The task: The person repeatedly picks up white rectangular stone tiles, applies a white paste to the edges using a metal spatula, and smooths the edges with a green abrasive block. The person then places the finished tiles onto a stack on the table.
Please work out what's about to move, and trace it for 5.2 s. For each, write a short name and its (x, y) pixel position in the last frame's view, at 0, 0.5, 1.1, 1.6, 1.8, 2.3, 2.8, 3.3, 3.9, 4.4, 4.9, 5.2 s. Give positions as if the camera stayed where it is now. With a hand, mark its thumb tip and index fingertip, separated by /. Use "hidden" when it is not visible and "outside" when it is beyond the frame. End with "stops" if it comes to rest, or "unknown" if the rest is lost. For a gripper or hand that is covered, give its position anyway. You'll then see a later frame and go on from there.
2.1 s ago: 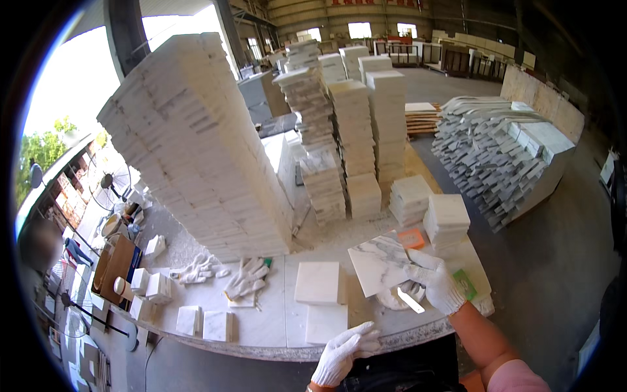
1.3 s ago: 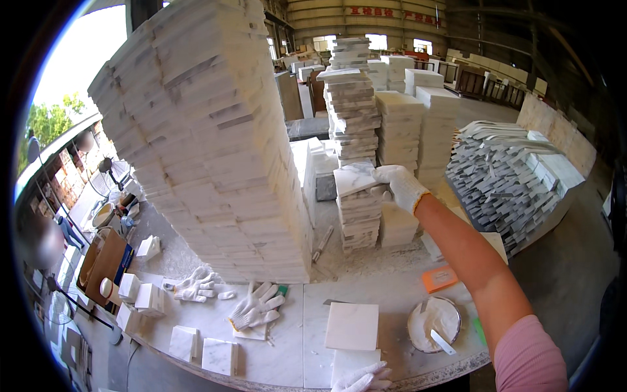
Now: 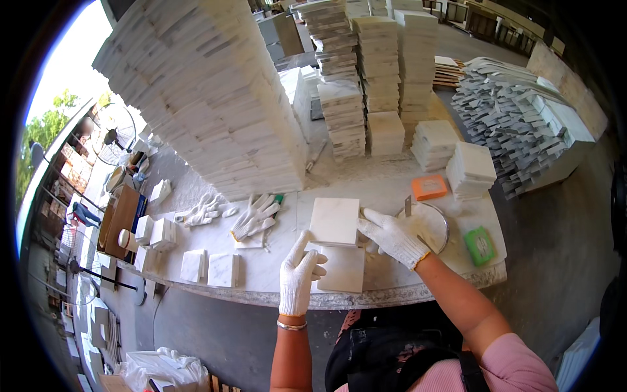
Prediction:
plain white square stone tile: (334, 220) (359, 237) (385, 280) (393, 288) (400, 295) (407, 306) (401, 290) (410, 284) (410, 287) (416, 289) stops
left hand: (315, 252)/(307, 235) (317, 266)/(325, 257) (349, 281)/(365, 270) (370, 297)/(375, 279) (378, 303)/(383, 285) (392, 309)/(393, 290) (377, 298)/(382, 282) (383, 292)/(388, 278) (386, 296)/(390, 281) (396, 304)/(396, 287) (404, 296)/(398, 273) (401, 287)/(399, 277)
right hand: (360, 225)/(366, 218) (382, 241)/(376, 245) (412, 282)/(405, 283) (415, 286)/(412, 289) (418, 277)/(416, 281) (391, 275)/(395, 258) (433, 277)/(434, 253) (408, 306)/(434, 259) (445, 279)/(436, 271) (429, 296)/(430, 279) (432, 296)/(431, 282) (446, 266)/(446, 258)

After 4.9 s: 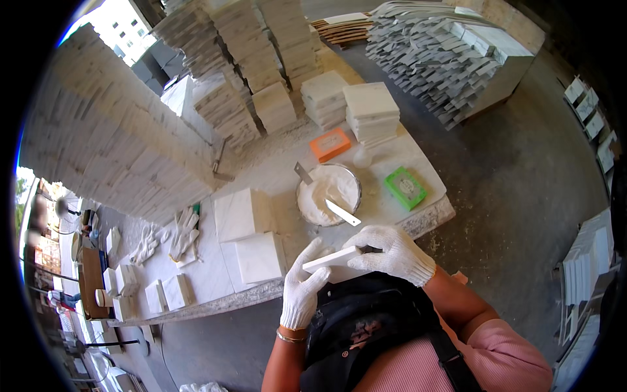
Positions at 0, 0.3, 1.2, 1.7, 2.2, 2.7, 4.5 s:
plain white square stone tile: (333, 261) (339, 255) (332, 243) (333, 242) (333, 243) (331, 242) hidden
flat metal spatula: (343, 213) (342, 212) (348, 204) (352, 197) (352, 203) (350, 205) (346, 204)
left hand: (327, 269)/(319, 245) (326, 259)/(325, 247) (313, 245)/(318, 237) stops
right hand: (355, 262)/(349, 246) (362, 224)/(361, 216) (364, 205)/(362, 199) (366, 194)/(363, 190) (365, 197)/(359, 193) (369, 199)/(362, 195) (364, 198)/(358, 192)

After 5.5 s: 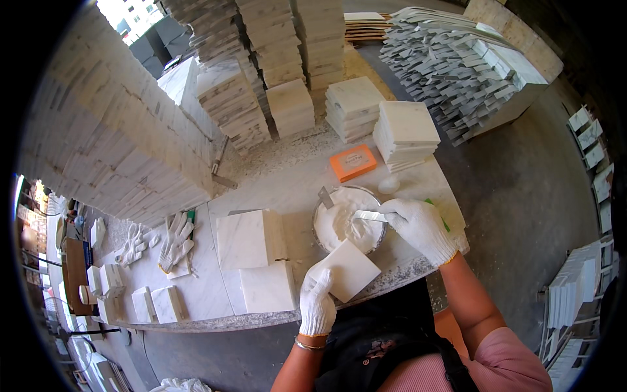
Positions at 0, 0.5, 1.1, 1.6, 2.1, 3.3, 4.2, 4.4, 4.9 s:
flat metal spatula: (372, 217) (360, 224) (367, 231) (367, 232) (366, 237) (377, 226) stops
small translucent glue bottle: (389, 184) (389, 184) (389, 184) (389, 184) (389, 184) (390, 184) (390, 238) stops
right hand: (388, 216)/(383, 212) (376, 220)/(369, 216) (387, 229)/(379, 222) (386, 230)/(380, 220) (390, 236)/(382, 228) (389, 193)/(390, 182) (389, 251)/(383, 231) stops

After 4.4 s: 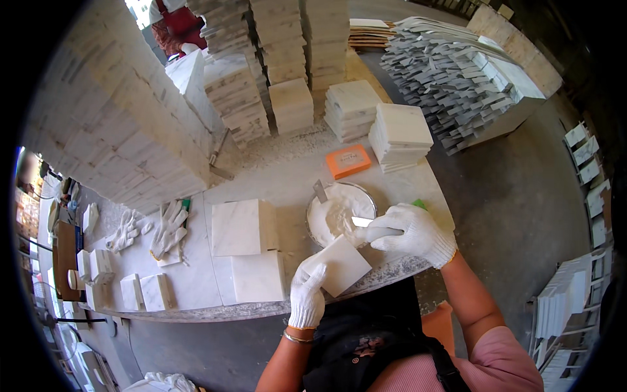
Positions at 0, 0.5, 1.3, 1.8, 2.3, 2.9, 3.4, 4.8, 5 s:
plain white square stone tile: (340, 265) (340, 264) (340, 265) (340, 265) (336, 263) (331, 250) (321, 249) (323, 238) (323, 238)
flat metal spatula: (366, 222) (366, 222) (366, 222) (366, 222) (366, 222) (372, 221) (368, 219) (357, 213) (359, 213)
small translucent glue bottle: (380, 233) (379, 234) (378, 233) (392, 202) (377, 178) hidden hidden (384, 180) (384, 180)
left hand: (323, 267)/(323, 255) (324, 267)/(323, 255) (324, 266)/(324, 254) (324, 267)/(325, 255) (324, 264)/(324, 251) (319, 254)/(316, 239) (310, 255)/(303, 238) (315, 251)/(304, 233) (315, 251)/(304, 233)
right hand: (379, 245)/(370, 228) (378, 246)/(371, 230) (378, 243)/(372, 231) (388, 214)/(386, 201) (379, 190)/(378, 177) (384, 221)/(386, 213) (374, 220)/(370, 213) (376, 215)/(369, 206) (377, 215)/(371, 206)

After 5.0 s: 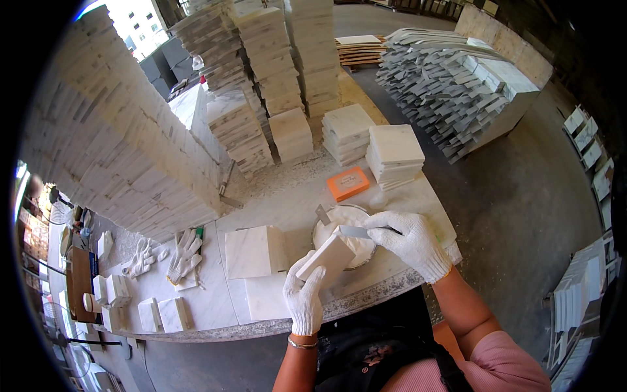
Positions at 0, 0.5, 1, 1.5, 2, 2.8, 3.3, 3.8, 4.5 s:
plain white square stone tile: (328, 258) (328, 258) (327, 258) (329, 264) (330, 265) (335, 270) (338, 272) (339, 273) hidden
flat metal spatula: (358, 232) (357, 233) (357, 229) (343, 238) (345, 239) (371, 237) stops
small translucent glue bottle: (378, 199) (378, 199) (378, 199) (378, 199) (378, 199) (378, 199) (381, 197) (383, 222) (381, 239)
left hand: (322, 270)/(310, 254) (321, 270)/(309, 253) (321, 270)/(310, 254) (328, 273)/(315, 257) (329, 273)/(317, 258) (321, 276)/(315, 261) (319, 275)/(318, 262) (320, 274)/(320, 263) unknown
right hand: (374, 233)/(369, 224) (372, 235)/(369, 225) (375, 232)/(370, 223) (363, 235)/(354, 229) (363, 235)/(356, 227) (374, 232)/(376, 228) (378, 206)/(380, 197) (378, 234)/(372, 217) (380, 250)/(371, 242)

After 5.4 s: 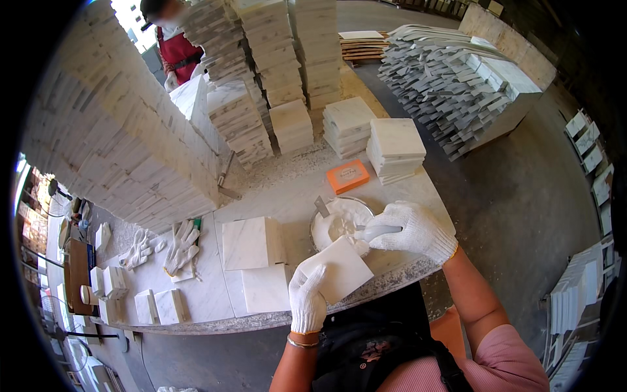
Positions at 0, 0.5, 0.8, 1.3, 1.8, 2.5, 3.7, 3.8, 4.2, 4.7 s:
flat metal spatula: (372, 231) (372, 231) (372, 231) (372, 231) (372, 231) (372, 231) (360, 229) (359, 230) stops
small translucent glue bottle: (378, 231) (378, 231) (378, 231) (378, 230) (385, 216) (386, 195) stops
right hand: (376, 246)/(364, 234) (376, 245)/(364, 233) (375, 243)/(367, 231) (378, 244)/(363, 233) (382, 228)/(377, 219) (386, 203)/(384, 195) (374, 232)/(369, 223) stops

